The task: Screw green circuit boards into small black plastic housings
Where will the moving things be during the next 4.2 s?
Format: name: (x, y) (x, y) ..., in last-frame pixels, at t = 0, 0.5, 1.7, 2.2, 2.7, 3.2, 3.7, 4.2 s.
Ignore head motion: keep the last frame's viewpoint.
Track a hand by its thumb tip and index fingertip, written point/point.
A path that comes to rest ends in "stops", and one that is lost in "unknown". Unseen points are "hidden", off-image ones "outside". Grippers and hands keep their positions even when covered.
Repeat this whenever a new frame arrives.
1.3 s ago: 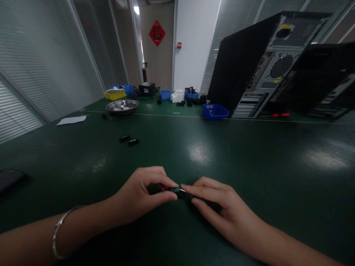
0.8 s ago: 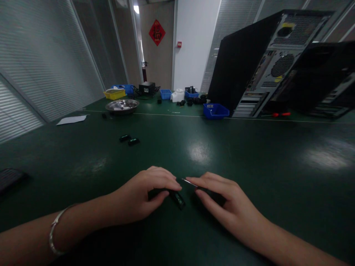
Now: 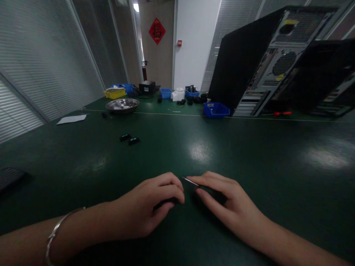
green-handled screwdriver: (199, 186) (195, 198) (199, 186) (199, 187) (198, 189) (208, 179) (209, 179) (210, 181)
small black plastic housing: (176, 199) (174, 195) (177, 200) (181, 203) (181, 206) (180, 205) (179, 207) (182, 211)
small green circuit board: (176, 196) (172, 192) (181, 181) (181, 181) (185, 182) (189, 184) (193, 185) (196, 193)
left hand: (170, 205)/(185, 207) (172, 199)/(176, 194) (176, 204)/(177, 189) (179, 211)/(180, 202) (180, 214)/(181, 205) (176, 202)/(190, 203) (170, 205)/(194, 203) (174, 213)/(192, 204)
right hand: (198, 192)/(183, 182) (199, 203)/(181, 196) (201, 191)/(187, 183) (198, 191)/(183, 180) (198, 193)/(184, 184) (200, 184)/(195, 184) (195, 192)/(190, 183) (194, 187)/(191, 186)

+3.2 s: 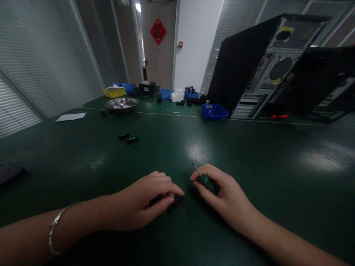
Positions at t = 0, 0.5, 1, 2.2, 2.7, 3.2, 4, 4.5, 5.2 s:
green-handled screwdriver: (204, 178) (205, 178) (205, 180) (197, 201) (198, 211) (197, 207) (197, 202) (196, 207) (194, 212)
small black plastic housing: (176, 202) (175, 205) (178, 209) (181, 218) stops
small green circuit board: (185, 182) (189, 184) (192, 191) hidden hidden hidden (181, 208) (181, 212) (181, 215)
left hand: (172, 200)/(186, 201) (167, 202)/(189, 201) (170, 211)/(188, 202) (176, 216)/(180, 210) (178, 216)/(179, 211) (177, 215)/(184, 214) (175, 217)/(181, 201) stops
right hand: (196, 183)/(191, 183) (191, 190)/(187, 182) (190, 185)/(187, 185) (191, 206)/(186, 212) (195, 219)/(176, 215) (189, 213)/(181, 212) (185, 216)/(180, 210) (187, 221)/(180, 214) (188, 223)/(177, 218)

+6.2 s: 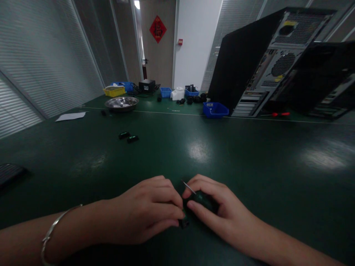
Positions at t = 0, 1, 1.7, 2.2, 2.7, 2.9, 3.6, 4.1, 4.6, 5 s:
green-handled screwdriver: (198, 197) (199, 196) (201, 193) (200, 194) (201, 192) (201, 192) (200, 192) (199, 193) (197, 205) (198, 212)
small black plastic housing: (184, 220) (186, 224) (186, 221) (185, 221) (183, 216) (180, 204) (178, 204) (182, 203) (185, 215) (187, 222)
small green circuit board: hidden hidden (185, 218) (184, 216) (183, 213) (180, 201) (178, 202) (181, 202) hidden hidden
left hand: (177, 220)/(186, 224) (177, 222)/(185, 229) (177, 224)/(185, 228) (180, 229)/(182, 233) (184, 235)/(184, 214) (180, 218)/(182, 202) (186, 224)/(181, 205) (187, 222)/(184, 207) (191, 238)/(182, 203) (191, 251)/(184, 211)
right hand: (190, 204)/(185, 205) (190, 203)/(185, 205) (191, 200)/(185, 200) (191, 199)/(186, 201) (190, 197)/(188, 201) (190, 197)/(189, 200) (188, 197)/(185, 199) (189, 199)/(186, 201) (185, 227)/(181, 217) (192, 229)/(182, 222)

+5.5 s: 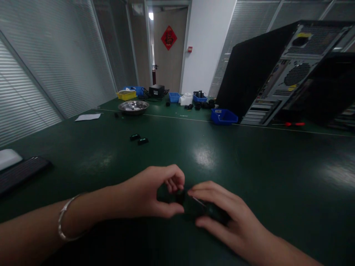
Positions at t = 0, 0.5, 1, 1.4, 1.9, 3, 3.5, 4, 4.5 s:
green-handled screwdriver: (210, 208) (210, 200) (209, 200) (209, 202) (205, 191) (199, 198) (201, 195) (210, 186) (203, 190)
small black plastic housing: (180, 197) (125, 134) stops
small black plastic housing: (135, 137) (135, 137) (135, 137) (135, 138) (182, 192) (179, 193) (180, 192) (180, 200) (180, 194)
small green circuit board: (135, 136) (135, 136) (135, 136) (135, 136) (183, 191) (179, 190) (180, 190) (181, 199) (179, 193)
left hand: (181, 214)/(184, 191) (124, 138)/(129, 130) (123, 135)/(128, 128) (134, 140)/(136, 135) (177, 194)/(188, 190) (173, 196)/(184, 192) (174, 196)/(184, 190) (170, 195)/(186, 200) (171, 196)/(178, 192)
right hand: (197, 222)/(187, 200) (202, 203)/(195, 201) (202, 205)/(195, 203) (201, 204)/(194, 203) (205, 197)/(198, 190) (205, 206)/(195, 202) (206, 201)/(197, 197) (210, 193)/(204, 187) (207, 197)/(197, 190)

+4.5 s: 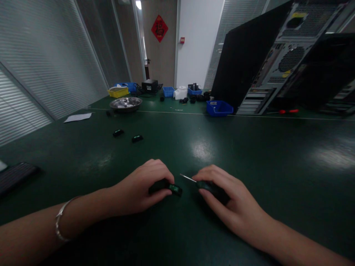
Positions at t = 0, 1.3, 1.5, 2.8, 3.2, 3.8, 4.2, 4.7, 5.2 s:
green-handled screwdriver: (199, 184) (199, 186) (199, 190) (199, 192) (199, 193) (198, 194) (198, 194) (197, 191) (196, 191)
small black plastic housing: (175, 190) (175, 187) (175, 187) (174, 185) (175, 189) (175, 189) (175, 189) (175, 185) (177, 198)
left hand: (168, 192)/(174, 188) (169, 191)/(175, 184) (170, 192)/(175, 186) (168, 188)/(171, 183) (170, 192)/(172, 188) (170, 193)/(172, 189) (170, 193)/(172, 189) (170, 188)/(170, 185) (172, 203)/(174, 195)
right hand: (204, 190)/(192, 184) (203, 193)/(193, 190) (202, 196)/(193, 195) (203, 197)/(193, 196) (204, 198)/(193, 198) (204, 201)/(193, 201) (203, 201)/(191, 200) (201, 197)/(191, 196) (199, 196)/(189, 194)

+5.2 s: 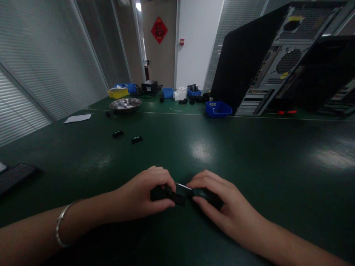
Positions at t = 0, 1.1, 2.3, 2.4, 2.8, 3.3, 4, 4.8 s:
small green circuit board: (168, 191) hidden (174, 177) (174, 177) (165, 179) (156, 180) (173, 183) (179, 194)
left hand: (172, 204)/(173, 196) (164, 190)/(167, 193) (164, 179)/(176, 180) (164, 178)/(176, 179) (161, 175)/(172, 180) (153, 181)/(154, 181) (169, 183)/(173, 183) (174, 190)/(177, 195)
right hand: (198, 197)/(188, 195) (200, 194)/(192, 188) stops

